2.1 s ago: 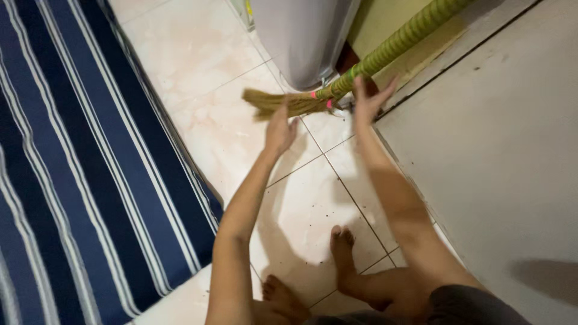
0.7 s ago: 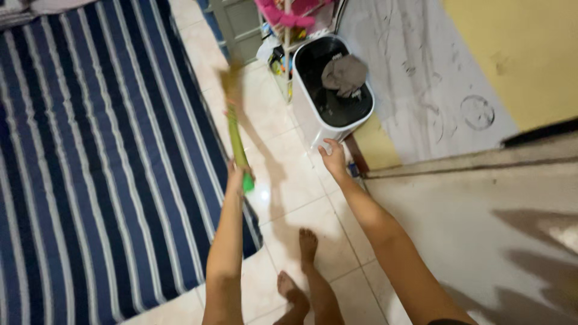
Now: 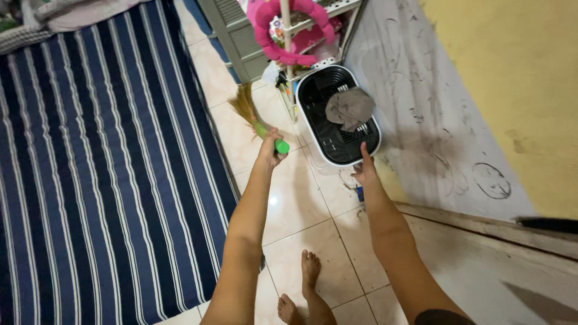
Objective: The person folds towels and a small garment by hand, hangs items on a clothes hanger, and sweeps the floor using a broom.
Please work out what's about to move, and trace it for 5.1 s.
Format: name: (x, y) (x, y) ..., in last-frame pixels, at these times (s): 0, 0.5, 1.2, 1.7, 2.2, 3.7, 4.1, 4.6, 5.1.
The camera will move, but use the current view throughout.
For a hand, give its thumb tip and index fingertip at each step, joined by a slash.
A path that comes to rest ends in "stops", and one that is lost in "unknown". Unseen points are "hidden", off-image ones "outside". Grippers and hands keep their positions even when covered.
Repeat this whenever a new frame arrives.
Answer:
grass broom with green handle: (261, 130) (252, 141) (247, 186) (337, 246) (396, 215) (343, 220) (322, 226) (316, 274) (320, 305)
white air cooler with black top: (334, 120) (329, 128) (286, 125) (284, 139) stops
small blue wrapper: (359, 193) (359, 193) (359, 193) (359, 193) (359, 193) (359, 193) (359, 193) (372, 246) (387, 320)
left hand: (281, 135)/(277, 126) (254, 159)/(250, 148) (245, 212)/(244, 202) (335, 258)/(333, 251) (409, 264)/(393, 238) (359, 262)/(349, 234) (321, 262)/(324, 238) (290, 311)/(296, 281) outside/(302, 317)
right hand: (363, 140)/(360, 148) (357, 152)/(347, 154) (309, 152)/(323, 158) (364, 204)/(363, 202) (398, 218)/(391, 210) (379, 253)/(372, 245) (362, 289)/(356, 280) (354, 322)/(351, 308) outside/(340, 320)

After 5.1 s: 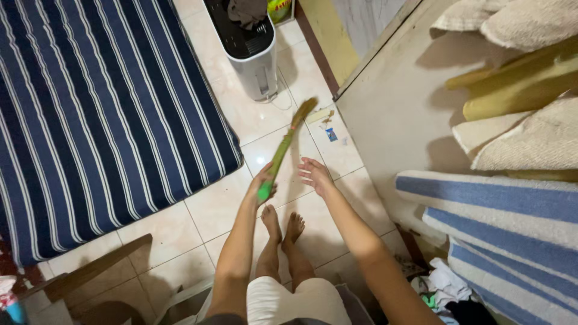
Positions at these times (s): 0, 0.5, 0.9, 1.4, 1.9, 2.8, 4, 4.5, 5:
grass broom with green handle: (284, 146) (287, 152) (278, 152) (276, 122) (294, 91) (295, 137) (291, 100) (284, 77) (260, 51)
white air cooler with black top: (246, 42) (246, 42) (246, 42) (246, 42) (246, 42) (246, 42) (244, 49) (224, 25) outside
cream paper scrap: (318, 116) (318, 116) (318, 116) (318, 116) (318, 116) (328, 128) hidden hidden hidden
left hand: (272, 179)/(272, 162) (289, 186)/(285, 171) (306, 172)/(298, 158) (290, 148)/(285, 132) (307, 119)/(304, 101) (281, 163)/(286, 149) (258, 68)/(245, 90) (233, 53)/(216, 69) (212, 15)/(196, 35)
right hand: (306, 161)/(302, 159) (307, 164)/(304, 162) (311, 165)/(307, 162) (320, 162)/(316, 159) (324, 161)/(321, 159) (320, 159)/(316, 156) (279, 88)/(282, 83) (273, 65)/(275, 61) (252, 42)/(254, 37)

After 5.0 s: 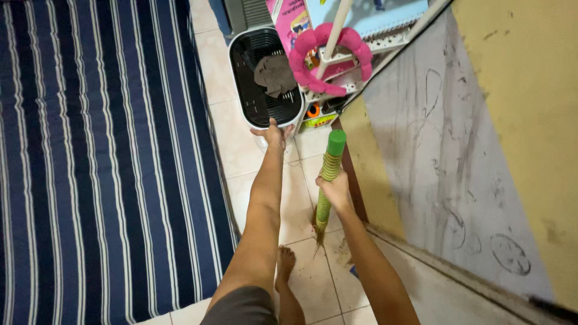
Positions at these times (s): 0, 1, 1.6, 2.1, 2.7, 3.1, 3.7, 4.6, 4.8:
grass broom with green handle: (326, 194) (283, 209) (310, 233) (306, 205) (304, 206) (317, 229) (288, 265) outside outside
left hand: (274, 118)/(251, 130) (247, 217)/(265, 205) (312, 270)/(307, 245) (298, 234)/(293, 209) (302, 238)/(296, 214) (309, 255)/(305, 234) (262, 290)/(259, 263) outside outside
right hand: (318, 181)/(321, 175) (263, 221)/(257, 203) (325, 258)/(329, 234) (363, 302)/(364, 284) (354, 298)/(355, 285) (349, 305)/(347, 292) (315, 309)/(313, 296) outside outside

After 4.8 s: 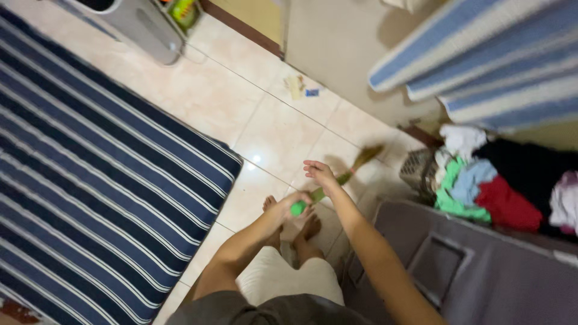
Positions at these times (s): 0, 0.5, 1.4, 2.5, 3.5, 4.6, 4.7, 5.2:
grass broom with green handle: (336, 182) (359, 183) (382, 175) (305, 196) (262, 177) (397, 192) (378, 176) (322, 147)
left hand: (312, 200)/(316, 194) (358, 216)/(359, 206) (371, 179)/(371, 171) (302, 204)/(301, 206) (262, 211)/(258, 197) (388, 181)/(394, 183) (369, 173)/(370, 170) (313, 175)/(314, 164)
right hand: (306, 166)/(302, 160) (384, 203)/(384, 197) (405, 215)/(396, 209) (366, 196)/(354, 195) (340, 192)/(330, 193) (411, 221)/(403, 216) (406, 220)/(398, 215) (359, 172)/(350, 170)

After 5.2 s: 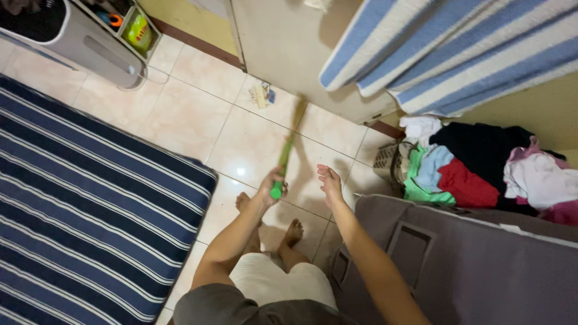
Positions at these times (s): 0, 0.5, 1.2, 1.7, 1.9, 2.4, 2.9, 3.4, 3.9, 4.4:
grass broom with green handle: (287, 149) (227, 113) (218, 123) (266, 131) (224, 105) (186, 106) (166, 106) (179, 110) (191, 65) (196, 51)
small blue wrapper: (271, 96) (238, 80) (162, 50) stops
left hand: (282, 177)/(282, 167) (225, 122)/(226, 115) (219, 142)/(220, 137) (263, 137)/(271, 132) (214, 105)/(221, 102) (173, 141)/(173, 131) (183, 95)/(186, 98) (209, 104)/(196, 113) (194, 26)/(199, 25) outside
right hand: (326, 168)/(319, 167) (276, 149)/(269, 151) (257, 140)/(251, 144) (271, 129)/(268, 130) (261, 128)/(257, 129) (234, 109)/(229, 113) (226, 86)/(223, 95) (228, 71)/(226, 81) (241, 50)/(238, 59) (249, 51)/(248, 57)

